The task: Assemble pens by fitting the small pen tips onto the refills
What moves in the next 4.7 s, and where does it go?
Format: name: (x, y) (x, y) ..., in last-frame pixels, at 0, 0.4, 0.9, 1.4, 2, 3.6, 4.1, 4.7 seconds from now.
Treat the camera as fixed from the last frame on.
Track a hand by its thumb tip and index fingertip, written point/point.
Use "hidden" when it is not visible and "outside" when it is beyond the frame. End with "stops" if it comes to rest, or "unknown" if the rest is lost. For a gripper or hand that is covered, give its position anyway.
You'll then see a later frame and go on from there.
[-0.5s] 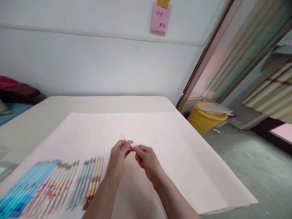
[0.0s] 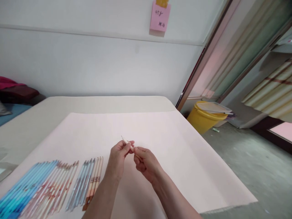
cream and brown pen: (133, 148) (133, 150) (132, 149) (124, 146) (123, 147) hidden (101, 181) (102, 181)
left hand: (131, 143)/(133, 147) (130, 142)/(133, 144) (128, 141)/(131, 143) (117, 139)/(117, 139) (116, 139)/(117, 139) (159, 186)/(159, 182) stops
right hand: (134, 146)/(136, 156) (136, 145)/(135, 154) (135, 146)/(136, 156) (135, 151)/(135, 149) (134, 155)/(134, 149) unknown

